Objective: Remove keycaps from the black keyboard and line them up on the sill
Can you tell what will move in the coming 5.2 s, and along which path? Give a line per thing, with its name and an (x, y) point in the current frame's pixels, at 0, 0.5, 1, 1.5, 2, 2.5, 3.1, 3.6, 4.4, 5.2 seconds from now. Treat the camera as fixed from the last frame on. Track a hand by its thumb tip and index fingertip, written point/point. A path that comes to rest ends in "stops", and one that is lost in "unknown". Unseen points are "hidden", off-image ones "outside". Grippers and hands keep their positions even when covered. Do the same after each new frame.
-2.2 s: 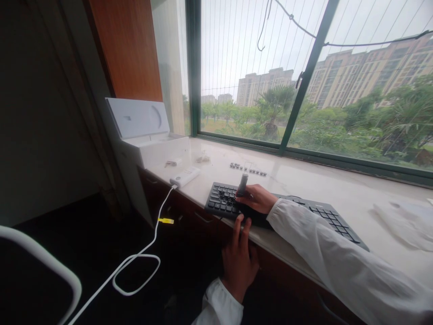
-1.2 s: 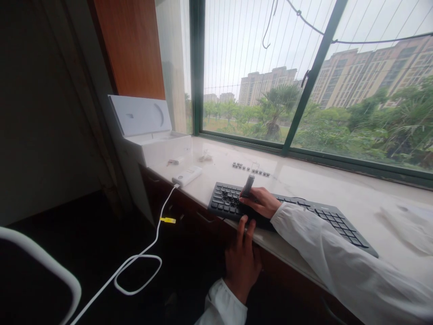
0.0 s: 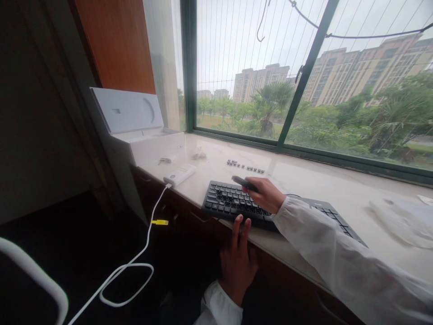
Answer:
dark gray handheld keycap tool: (245, 183) (236, 212) (241, 206) (240, 195) (238, 196) (234, 203) (234, 204) (234, 200) (234, 198) (235, 194)
right hand: (247, 191)/(244, 193) (240, 205)/(242, 210) (237, 205)/(245, 210) (237, 201)/(246, 202) (236, 200)/(243, 201) (247, 202)/(241, 198) (245, 202)/(241, 200) (244, 203)/(241, 198) (243, 199)/(242, 202) (241, 199)/(242, 201)

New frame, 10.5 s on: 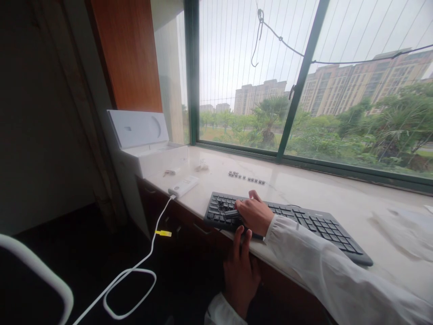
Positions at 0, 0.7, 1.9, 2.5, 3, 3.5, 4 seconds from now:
dark gray handheld keycap tool: (232, 213) (232, 213) (241, 205) (239, 207) (238, 210) (237, 210) (240, 207)

